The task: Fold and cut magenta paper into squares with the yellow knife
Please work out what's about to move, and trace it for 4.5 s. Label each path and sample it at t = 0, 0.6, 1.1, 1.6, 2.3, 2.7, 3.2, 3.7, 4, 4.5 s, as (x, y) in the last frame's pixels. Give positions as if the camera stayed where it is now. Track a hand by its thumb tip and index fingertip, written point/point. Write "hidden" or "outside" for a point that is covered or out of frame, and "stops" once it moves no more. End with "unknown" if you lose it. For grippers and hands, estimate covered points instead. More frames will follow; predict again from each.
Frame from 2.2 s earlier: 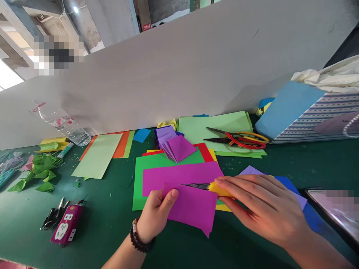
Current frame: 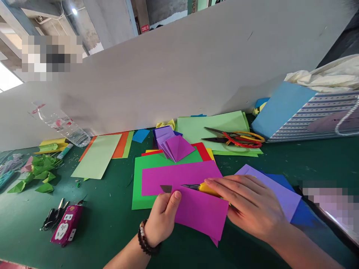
yellow utility knife: (205, 188) (206, 188) (206, 187) (232, 160) (238, 180) stops
creased magenta paper square: (205, 214) (204, 213) (204, 214) (200, 207) (203, 202) (213, 178) (199, 193) (191, 194) (188, 202) (193, 209)
small magenta paper piece: (189, 208) (188, 208) (188, 208) (184, 202) (188, 204) (188, 198) (188, 208) stops
left hand: (178, 192)/(170, 210) (177, 192)/(170, 210) (178, 192)/(172, 210) (174, 186)/(175, 198) (183, 187)/(180, 194) (174, 182)/(178, 174) (174, 180)/(174, 183) (175, 180)/(182, 175) (174, 180)/(181, 170) (178, 188)/(186, 172)
right hand: (224, 191)/(205, 180) (227, 189)/(207, 179) (225, 189)/(207, 178) (237, 168)/(234, 154) (207, 181)/(210, 188) (224, 168)/(228, 178) (208, 185)/(215, 194) (207, 200)/(205, 201) (199, 223)/(194, 205) (212, 217)/(203, 196)

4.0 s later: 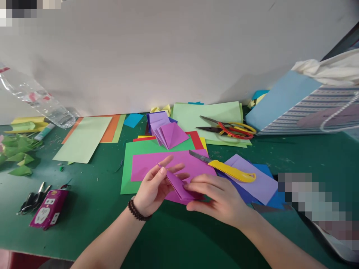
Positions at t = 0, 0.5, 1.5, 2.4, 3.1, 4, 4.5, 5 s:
yellow utility knife: (224, 169) (224, 169) (224, 169) (224, 169) hidden (225, 198) (228, 181) (234, 182)
creased magenta paper square: (179, 188) (185, 195) (183, 177) (178, 133) stops
small magenta paper piece: (173, 197) (173, 197) (173, 197) (173, 197) (208, 170) (257, 170) (256, 163) (259, 168)
long magenta paper strip: (173, 161) (173, 161) (173, 161) (173, 161) (176, 171) (163, 174) stops
left hand: (166, 166)/(174, 156) (171, 174)/(179, 159) (171, 169)/(169, 157) (174, 140)/(175, 139) (173, 173)/(177, 160) (223, 190)/(226, 194) (223, 183)/(232, 181) (234, 174)/(233, 177)
right hand: (188, 208)/(185, 191) (204, 204)/(194, 183) (201, 177)/(194, 168) (195, 175)/(191, 166) (221, 160)/(215, 157) (267, 166)/(268, 162) (257, 158)/(264, 156) (246, 158)/(256, 146)

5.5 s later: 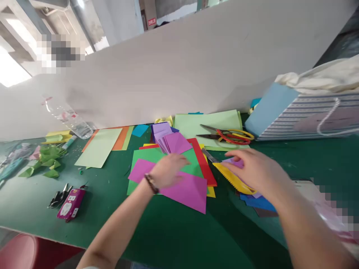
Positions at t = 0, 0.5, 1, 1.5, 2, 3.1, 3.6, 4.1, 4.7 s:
long magenta paper strip: (170, 185) (168, 189) (170, 195) (171, 213) (162, 210) stops
left hand: (186, 176)/(191, 165) (161, 185)/(161, 170) (156, 180)/(163, 178) (179, 252)/(176, 217) (194, 261)/(182, 230) (193, 252)/(198, 230) (192, 245)/(200, 228) (190, 237)/(200, 225) (191, 241)/(200, 225)
right hand: (222, 164)/(225, 158) (196, 187)/(196, 177) (223, 215)/(206, 208) (224, 240)/(212, 235) (206, 211)/(200, 199) (211, 232)/(197, 210) (210, 234)/(197, 214) stops

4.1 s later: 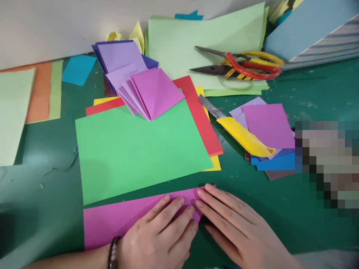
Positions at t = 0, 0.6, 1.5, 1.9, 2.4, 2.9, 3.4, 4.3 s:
right hand: (210, 221)/(193, 205) (209, 221)/(193, 204) (219, 222)/(203, 206) (219, 217)/(202, 201) (219, 215)/(203, 200) (219, 214)/(202, 199) (233, 200)/(220, 192) (225, 197)/(211, 184)

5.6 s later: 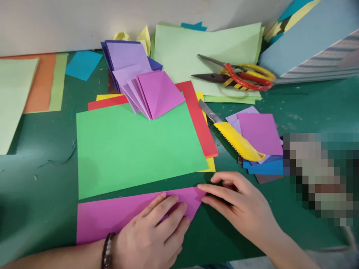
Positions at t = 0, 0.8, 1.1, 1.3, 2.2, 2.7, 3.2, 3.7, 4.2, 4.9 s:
right hand: (206, 192)/(200, 186) (205, 191)/(200, 185) (217, 186)/(215, 181) (218, 185)/(213, 185) (211, 188)/(209, 190) (212, 188)/(212, 195) (207, 198)/(204, 203) (211, 193)/(208, 198) (220, 179)/(226, 192) (200, 212)/(195, 214)

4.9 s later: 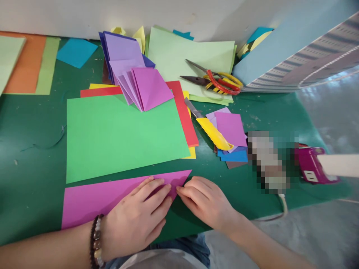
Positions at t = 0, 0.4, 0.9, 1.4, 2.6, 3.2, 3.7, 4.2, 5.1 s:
long magenta paper strip: (119, 196) (120, 196) (121, 196) (121, 197) (120, 196) (118, 196) (117, 196) (117, 197) (119, 219)
left hand: (168, 220)/(175, 199) (165, 218)/(176, 196) (159, 219)/(176, 194) (159, 216)/(174, 194) (161, 216)/(174, 195) (168, 218)/(174, 196) (167, 218)/(173, 196) (168, 219)/(176, 194) (168, 259)/(172, 236)
right hand: (181, 192)/(177, 194) (186, 188)/(182, 192) (176, 205)/(172, 210) (166, 240)/(158, 239) (169, 232)/(164, 233) (187, 179)/(187, 184) (197, 168)/(200, 177) (185, 186)/(183, 191) (191, 201)/(178, 200)

